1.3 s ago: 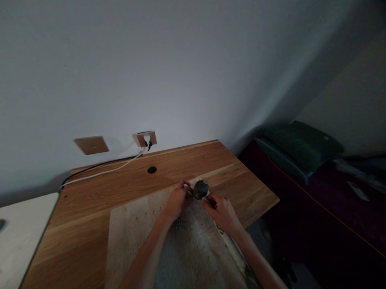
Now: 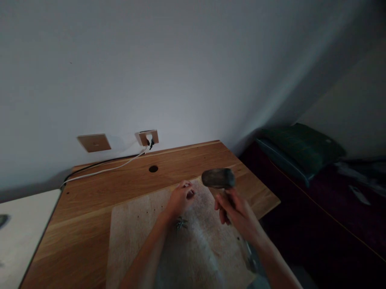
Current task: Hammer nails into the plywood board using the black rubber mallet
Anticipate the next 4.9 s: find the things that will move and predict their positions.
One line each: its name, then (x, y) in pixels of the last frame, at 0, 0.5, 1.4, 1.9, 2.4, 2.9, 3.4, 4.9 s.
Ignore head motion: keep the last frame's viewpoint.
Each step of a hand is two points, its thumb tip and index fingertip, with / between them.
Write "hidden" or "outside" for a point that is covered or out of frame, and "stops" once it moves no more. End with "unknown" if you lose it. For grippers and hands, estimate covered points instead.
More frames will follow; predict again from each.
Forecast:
black rubber mallet: (218, 178) (205, 188) (207, 185) (205, 188) (205, 187) (208, 185) (208, 186) (212, 183)
right hand: (217, 193)/(217, 198) (209, 201)/(207, 201) (212, 200)/(209, 199) (209, 201)/(206, 199) (208, 201)/(207, 201) (211, 200)/(209, 201) (209, 199)/(208, 200) (212, 199)/(212, 203)

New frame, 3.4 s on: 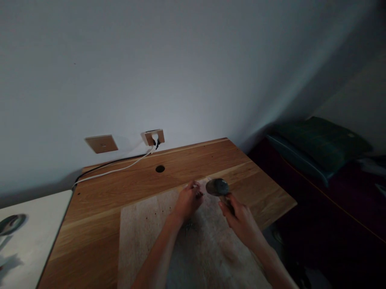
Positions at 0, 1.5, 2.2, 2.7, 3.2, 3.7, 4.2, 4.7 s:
black rubber mallet: (218, 187) (223, 184) (222, 204) stops
left hand: (199, 198)/(203, 196) (201, 198)/(203, 197) (199, 198)/(204, 195) (199, 195)/(201, 193) (182, 223)/(187, 224) (188, 200)/(192, 197) stops
right hand: (220, 202)/(219, 202) (223, 201)/(223, 206) (226, 219)/(222, 215) (226, 220)/(219, 210) (226, 219)/(220, 208) (225, 219)/(218, 210) (225, 219)/(221, 209) (225, 219)/(222, 209)

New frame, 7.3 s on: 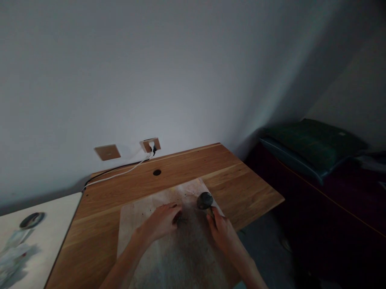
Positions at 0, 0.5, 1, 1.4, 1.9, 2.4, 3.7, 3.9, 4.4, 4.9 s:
black rubber mallet: (205, 201) (205, 200) (205, 200) (205, 200) (197, 197) (184, 193) (198, 202) stops
left hand: (171, 223)/(180, 221) (175, 200)/(179, 198) (174, 199)/(179, 197) (175, 200)/(179, 198) (174, 201)/(178, 195) (173, 202)/(178, 200) (173, 226)/(175, 223) (167, 223)/(171, 222) (159, 213)/(164, 214) (159, 210)/(168, 203)

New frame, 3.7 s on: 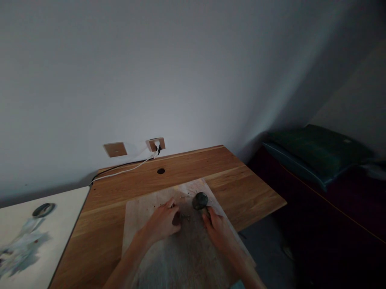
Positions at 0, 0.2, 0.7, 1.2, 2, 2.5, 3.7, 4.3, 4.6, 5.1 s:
black rubber mallet: (200, 201) (199, 201) (200, 201) (200, 201) (199, 201) (200, 201) (178, 194) (196, 200) stops
small metal nail: hidden hidden (169, 202) (171, 197) (174, 196) (173, 196) (171, 194) (172, 196) (173, 197) (174, 199)
left hand: (176, 223)/(177, 220) (171, 219)/(174, 219) (163, 209)/(167, 211) (163, 206)/(171, 201) (171, 200)/(176, 199) (171, 201)/(173, 197) (169, 202)/(173, 200) (176, 217)/(178, 214) (177, 220)/(181, 219) (163, 200)/(165, 201)
right hand: (205, 214)/(202, 210) (205, 214)/(202, 209) (205, 215)/(201, 210) (205, 215)/(201, 210) (205, 215)/(201, 210) (204, 215)/(201, 212) (184, 208)/(181, 204) (202, 214)/(199, 209) stops

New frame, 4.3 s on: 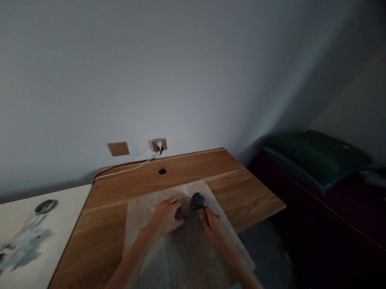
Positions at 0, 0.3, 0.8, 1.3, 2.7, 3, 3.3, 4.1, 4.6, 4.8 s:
black rubber mallet: (197, 201) (196, 201) (197, 201) (197, 202) (172, 196) (173, 197) (190, 196) (198, 200) stops
left hand: (177, 218)/(179, 215) (178, 221)/(181, 220) (164, 200)/(166, 202) (163, 204)/(166, 203) (162, 205)/(168, 203) (162, 206)/(168, 203) (167, 208)/(169, 204) (152, 216)/(156, 218) (158, 204)/(161, 201) (159, 204)/(163, 200)
right hand: (203, 215)/(199, 211) (203, 216)/(200, 210) (202, 216)/(198, 210) (203, 216)/(199, 209) (178, 209)/(176, 206) (180, 210)/(178, 207) (196, 209)/(192, 207) (203, 213)/(200, 211) stops

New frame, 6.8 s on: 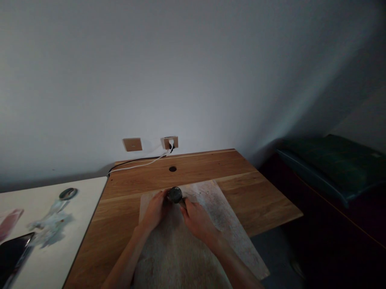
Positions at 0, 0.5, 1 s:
black rubber mallet: (174, 195) (196, 191) (208, 200)
left hand: (167, 204)/(173, 192) (172, 206)/(177, 199) (199, 222)/(204, 222)
right hand: (183, 208)/(181, 207) (201, 206)/(197, 205) (213, 214)/(209, 212)

